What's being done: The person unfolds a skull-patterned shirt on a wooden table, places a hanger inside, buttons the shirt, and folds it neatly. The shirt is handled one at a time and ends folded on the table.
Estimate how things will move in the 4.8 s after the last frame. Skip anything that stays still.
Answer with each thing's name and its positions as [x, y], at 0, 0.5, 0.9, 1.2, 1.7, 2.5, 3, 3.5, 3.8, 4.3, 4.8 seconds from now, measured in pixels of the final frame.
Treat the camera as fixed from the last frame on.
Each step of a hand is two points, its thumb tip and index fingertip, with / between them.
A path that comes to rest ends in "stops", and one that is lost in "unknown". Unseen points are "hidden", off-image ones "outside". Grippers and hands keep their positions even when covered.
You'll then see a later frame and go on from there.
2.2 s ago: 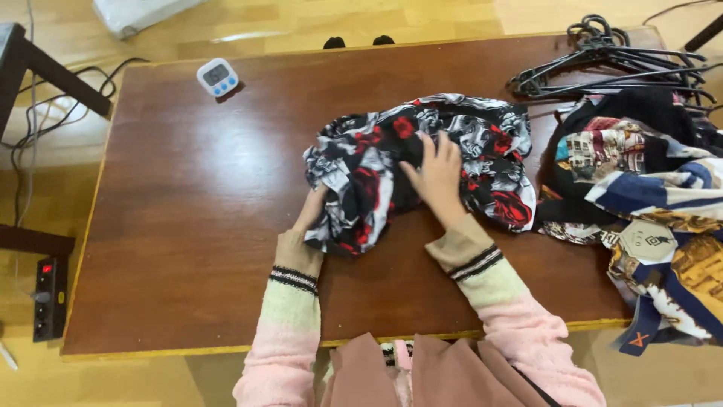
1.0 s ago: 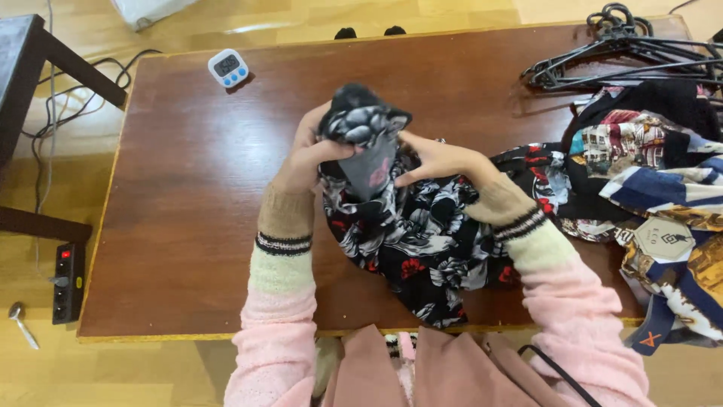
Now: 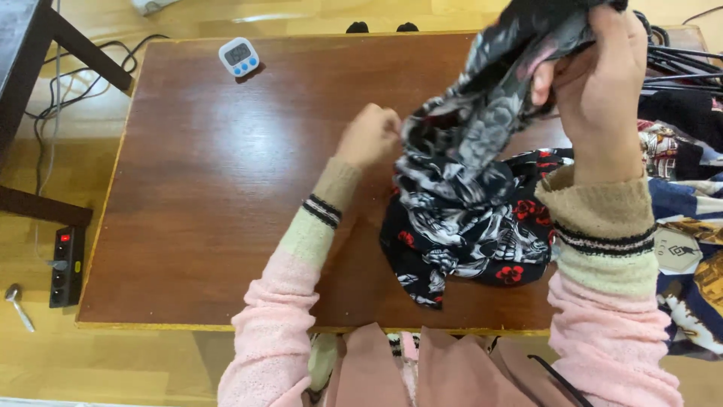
black skull-and-rose patterned shirt: [474, 181] [465, 119] [440, 157] [377, 156] [380, 163] [381, 167] [387, 166] [397, 165] stops
left hand: [392, 138]/[400, 136] [335, 39]/[347, 24] [318, 166]/[294, 138] [247, 25]/[170, 22] [321, 167]/[307, 171] [357, 170]/[344, 175] [328, 169]/[312, 178] [286, 154]/[288, 159] [268, 155]/[288, 158] [328, 175]/[336, 177] [293, 157]/[315, 157]
right hand: [601, 4]/[562, 17] outside/[656, 6] [575, 163]/[590, 110] [557, 142]/[563, 119] [486, 166]/[489, 170] [485, 153]/[485, 156] [493, 159]/[488, 157] [545, 141]/[527, 144] [571, 138]/[542, 133] [528, 157]/[520, 153] [547, 155]/[534, 160]

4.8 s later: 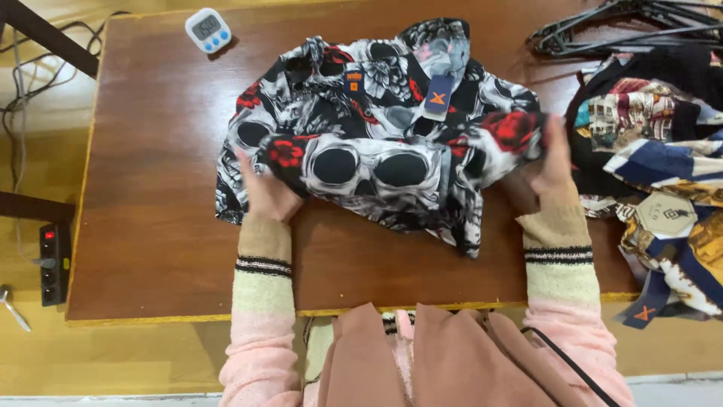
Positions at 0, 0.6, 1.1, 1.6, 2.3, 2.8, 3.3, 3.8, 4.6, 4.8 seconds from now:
black skull-and-rose patterned shirt: [378, 141] [390, 172] [387, 175] [387, 175] [387, 175] [387, 175] [398, 179] [390, 180] stops
black plastic hanger: hidden hidden [644, 12] [653, 14] [495, 83] [436, 96] stops
left hand: [266, 141]/[290, 139] [261, 224]/[237, 205] [340, 199]/[334, 180] [337, 197]/[334, 182] [365, 212]/[375, 207] [312, 226]/[282, 208] [298, 284]/[285, 243] [350, 165]/[332, 131] [357, 155]/[343, 130] [357, 156]/[343, 130]
right hand: [534, 118]/[521, 125] [595, 150]/[590, 163] [533, 71]/[570, 46] [571, 8]/[592, 19] [386, 124]/[406, 131] [480, 175]/[517, 145] [583, 221]/[590, 229] [494, 113]/[512, 90] [469, 108]/[479, 95] [470, 108]/[479, 94]

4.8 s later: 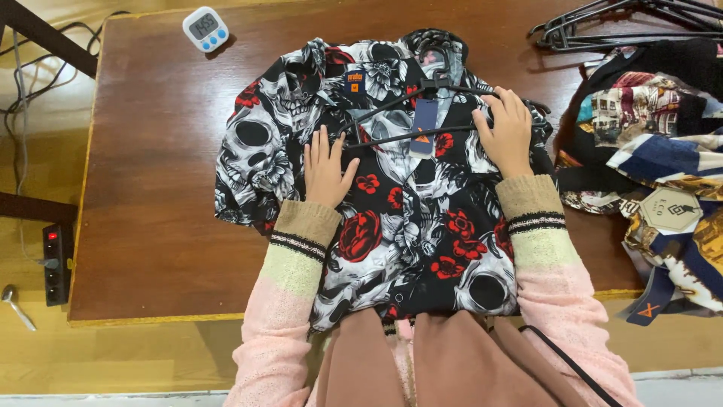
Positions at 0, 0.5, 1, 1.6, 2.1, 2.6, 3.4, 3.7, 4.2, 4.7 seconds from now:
black plastic hanger: [436, 106] [436, 106] [436, 106] [436, 106] [436, 106] [436, 106] [436, 106] [436, 106] [432, 109] [440, 91]
left hand: [358, 160]/[342, 134] [358, 160]/[343, 134] [358, 161]/[343, 134] [358, 161]/[342, 135] [357, 161]/[343, 135] [358, 161]/[343, 135] [358, 160]/[343, 134] [358, 160]/[343, 134] [359, 160]/[342, 134] [396, 187]/[395, 168]
right hand: [472, 111]/[482, 96] [473, 111]/[482, 96] [474, 111]/[483, 96] [473, 111]/[482, 97] [474, 111]/[483, 97] [473, 111]/[483, 97] [473, 111]/[483, 97] [474, 110]/[483, 96] [480, 106]/[501, 97] [490, 95]/[511, 101]

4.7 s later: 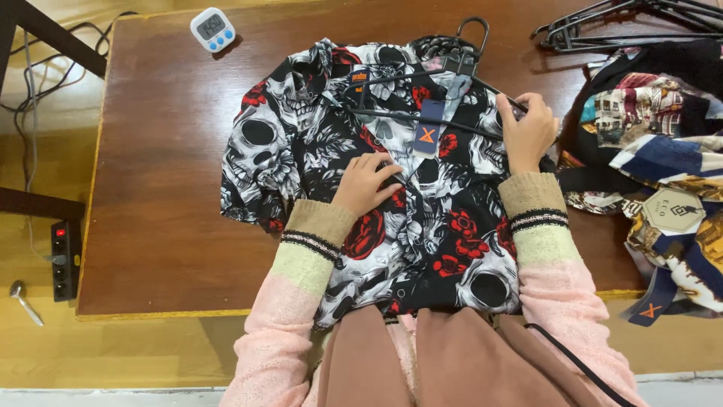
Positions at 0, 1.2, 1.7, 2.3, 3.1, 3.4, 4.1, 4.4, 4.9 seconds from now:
black skull-and-rose patterned shirt: [395, 183] [393, 193] [398, 191] [394, 185] [400, 182] [404, 188] [410, 175] [405, 174] [397, 168]
black plastic hanger: [446, 90] [431, 94] [384, 94] [375, 91] [367, 67] [391, 84] [480, 37] [452, 41] [406, 43]
left hand: [400, 187]/[400, 168] [325, 77]/[331, 85] [358, 112]/[343, 92] [334, 102]/[322, 106] [320, 81]/[307, 84] [347, 87]/[330, 87] [242, 132]/[247, 132] [153, 111]/[149, 113] [374, 115]/[373, 81]
right hand: [495, 96]/[516, 103] [496, 95]/[497, 88] [440, 79]/[440, 73] [490, 55]/[489, 51] [545, 36]/[544, 31] [492, 72]/[474, 47] [530, 34]/[531, 14] [496, 33]/[497, 11] [453, 25]/[469, 17]

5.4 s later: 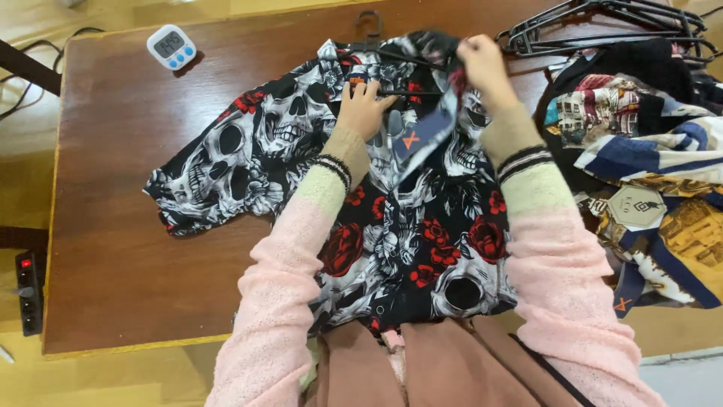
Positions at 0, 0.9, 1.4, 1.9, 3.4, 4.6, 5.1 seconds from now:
black skull-and-rose patterned shirt: [390, 187] [394, 200] [392, 200] [391, 193] [392, 196] [399, 207] [396, 215]
black plastic hanger: [375, 68] [357, 79] [356, 95] stops
left hand: [383, 107]/[393, 94] [379, 87]/[379, 85] [394, 118]/[394, 92] [382, 112]/[386, 90] [391, 152]/[376, 131] [377, 323]/[368, 284] [346, 362]/[336, 354]
right hand: [463, 48]/[460, 49] [503, 95]/[489, 87] [484, 70]/[482, 76] unknown

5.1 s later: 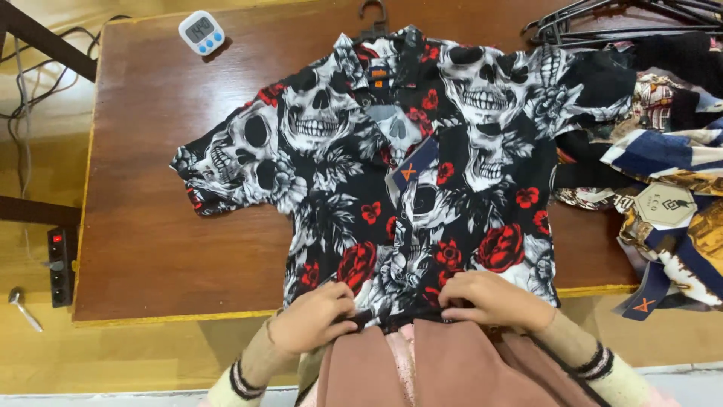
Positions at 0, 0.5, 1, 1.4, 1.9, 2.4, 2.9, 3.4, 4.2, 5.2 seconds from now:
left hand: [355, 321]/[346, 314] [383, 104]/[373, 84] [364, 110]/[367, 97] [367, 108]/[365, 105] [373, 106]/[371, 101] [387, 98]/[388, 91] [386, 101]/[387, 94] [386, 100]/[388, 94] [390, 89]/[389, 83] [392, 91]/[388, 87]
right hand: [443, 310]/[448, 303] [387, 115]/[404, 82] [417, 112]/[409, 93] [425, 108]/[420, 97] [409, 99]/[408, 95] [399, 98]/[395, 91] [399, 98]/[394, 93] [400, 87]/[405, 81] [403, 84]/[403, 78] [394, 93]/[393, 88]

